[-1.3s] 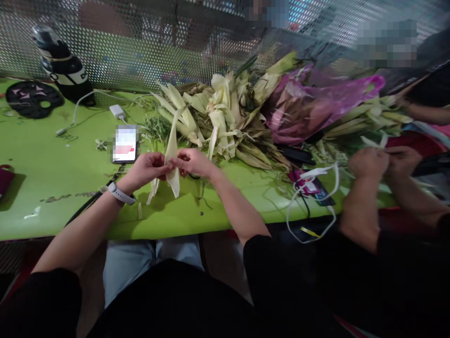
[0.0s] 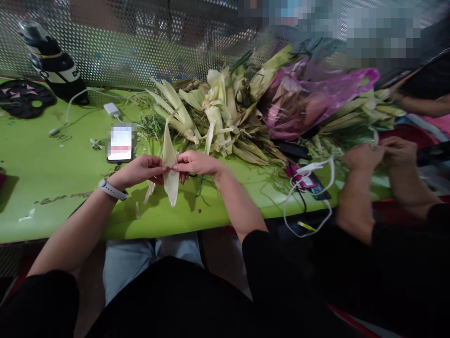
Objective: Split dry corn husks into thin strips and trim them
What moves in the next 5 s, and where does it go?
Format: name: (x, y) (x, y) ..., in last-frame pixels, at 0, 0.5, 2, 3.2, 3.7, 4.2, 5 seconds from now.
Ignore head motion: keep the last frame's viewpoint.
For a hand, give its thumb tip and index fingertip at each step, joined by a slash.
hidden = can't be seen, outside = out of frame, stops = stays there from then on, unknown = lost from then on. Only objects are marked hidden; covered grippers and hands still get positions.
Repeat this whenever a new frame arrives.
pale corn husk: (170, 166) (168, 166) (166, 165) (213, 133) (163, 164) (167, 157) (173, 145)
left hand: (172, 171)/(166, 175) (170, 171)/(164, 175) (166, 171)/(160, 173) (99, 124)/(101, 127) (168, 164)/(166, 166) (169, 168)/(171, 166) (157, 154)/(154, 161)
right hand: (170, 172)/(171, 173) (169, 171)/(171, 173) (167, 171)/(170, 172) (219, 123)/(218, 131) (160, 169)/(162, 169) (164, 162)/(167, 162) (172, 142)/(175, 146)

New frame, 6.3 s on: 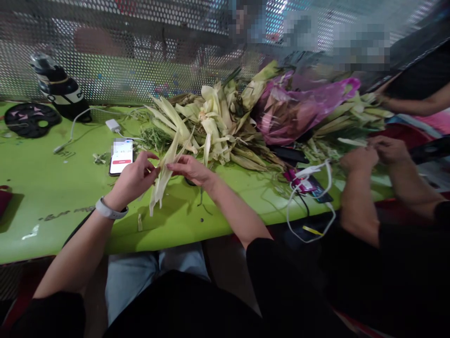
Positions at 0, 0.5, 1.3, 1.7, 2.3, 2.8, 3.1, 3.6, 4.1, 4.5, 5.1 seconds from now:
pale corn husk: (167, 164) (176, 157) (175, 158) (172, 153) (134, 130) (130, 129) (127, 129) (164, 142) (171, 145) stops
thin corn husk strip: (154, 194) (154, 194) (154, 194) (154, 194) (154, 194) (156, 190) (166, 180) (170, 166) hidden hidden hidden
left hand: (159, 171)/(158, 159) (165, 173)/(173, 175) (168, 169)/(173, 172) (166, 169)/(169, 170) (141, 151)/(142, 149) (142, 153)/(140, 151) (140, 152)/(138, 150) (165, 168)/(165, 166) (171, 171)/(173, 168) (171, 171)/(174, 167) (173, 173)/(171, 169)
right hand: (166, 168)/(164, 165) (172, 156)/(174, 156) (171, 161)/(171, 160) (170, 154)/(173, 155) (155, 184)/(165, 186) (156, 187)/(164, 189) (167, 180)/(170, 181) (167, 160)/(174, 163) (169, 157)/(175, 162) (171, 154)/(177, 160) (172, 155)/(176, 160)

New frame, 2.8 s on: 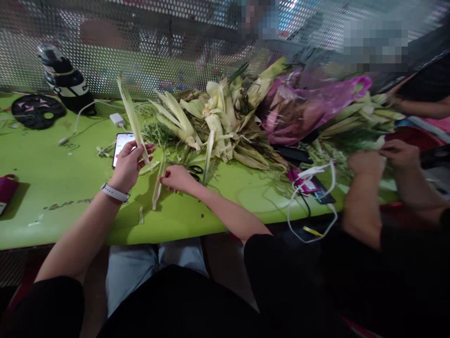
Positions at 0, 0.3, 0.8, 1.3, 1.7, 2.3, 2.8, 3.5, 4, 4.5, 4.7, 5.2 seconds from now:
pale corn husk: (134, 122) (131, 122) (168, 136) (174, 139) (177, 141) (177, 138) (190, 140) (193, 143) (188, 143) (184, 151) (176, 168) (158, 169)
thin corn husk strip: (158, 183) (169, 173) (174, 157) hidden hidden hidden hidden hidden hidden hidden hidden hidden
left hand: (145, 147)/(144, 144) (143, 145)/(142, 144) (168, 162)/(167, 160) (174, 165)/(175, 162) (174, 166)/(177, 162) (175, 167)/(173, 163) (176, 169)/(176, 167) (172, 161)/(177, 165) (174, 166)/(173, 173) (162, 165)/(162, 170) (162, 173)/(162, 176) (146, 155)/(143, 153)
right hand: (158, 181)/(165, 183) (169, 174)/(172, 175) (170, 153)/(177, 157) (172, 151)/(178, 156) (175, 148)/(180, 155) (175, 149)/(179, 155) (175, 145)/(171, 154) (181, 139)/(173, 146) (178, 139)/(173, 154) (231, 116)/(228, 111) (184, 152)/(182, 141) (161, 177)/(163, 183)

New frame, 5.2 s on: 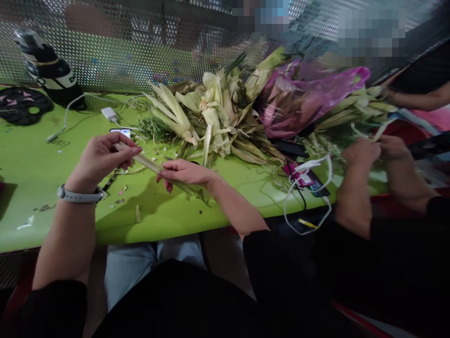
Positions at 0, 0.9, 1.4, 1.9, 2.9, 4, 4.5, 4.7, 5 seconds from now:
pale corn husk: (153, 166) (143, 161) (141, 161) (140, 155) (164, 123) (179, 134) stops
left hand: (141, 152)/(137, 150) (132, 146)/(126, 143) (131, 143)/(125, 140) (126, 135)/(119, 134) (141, 136)/(148, 142) (169, 161)/(168, 167) (169, 159)/(168, 166) (168, 159)/(173, 167) (164, 158)/(171, 163)
right hand: (157, 174)/(159, 181) (155, 172)/(161, 170) (154, 180)/(160, 177) (155, 174)/(160, 168) (161, 153)/(165, 150) (165, 151)/(170, 150) (166, 151)/(170, 151) (165, 151)/(172, 154) unknown

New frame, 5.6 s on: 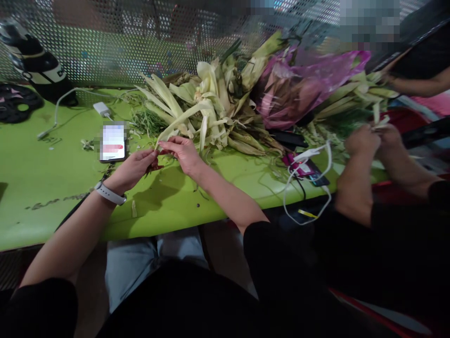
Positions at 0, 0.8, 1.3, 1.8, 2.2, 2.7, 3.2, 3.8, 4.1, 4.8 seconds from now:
pale corn husk: (169, 130) (168, 130) (132, 120) (126, 119) (125, 120) (162, 141) (139, 127) (154, 143) (149, 153) (153, 153)
left hand: (160, 152)/(160, 163) (159, 150)/(161, 159) (128, 128)/(131, 134) (119, 124)/(125, 129) (124, 128)/(130, 134) (150, 147)/(153, 153) (132, 135)/(136, 144) (150, 147)/(155, 155) (152, 153)/(153, 161) (155, 156)/(154, 164)
right hand: (158, 144)/(165, 146) (158, 142)/(163, 147) (169, 168)/(169, 167) (179, 120)/(182, 124) (193, 111)/(188, 109) (157, 195)/(151, 189) (210, 176)/(214, 177) (160, 164)/(163, 163) (152, 158)/(153, 155) (159, 156)/(162, 156)

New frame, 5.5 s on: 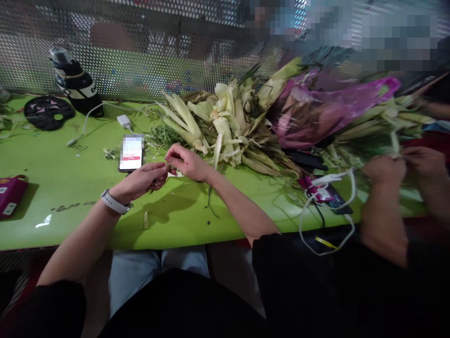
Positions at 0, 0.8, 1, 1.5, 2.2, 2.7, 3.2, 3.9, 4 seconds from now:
pale corn husk: (171, 169) (173, 169) (173, 169) (168, 151) (176, 149) (166, 148) (162, 168) (175, 168) (174, 168)
left hand: (169, 168)/(168, 177) (168, 163)/(173, 174) (169, 164)/(173, 174) (159, 154)/(161, 161) (163, 160)/(163, 165) (159, 157)/(158, 167) (163, 166)/(160, 172) (175, 173)/(172, 180) (175, 173)/(173, 180)
right hand: (164, 160)/(169, 161) (166, 158)/(170, 159) (165, 157)/(169, 159) (160, 164)/(159, 159) (161, 165)/(160, 157) (159, 164)/(163, 172) (164, 164)/(164, 169) (169, 155)/(169, 160) (168, 157)/(167, 161)

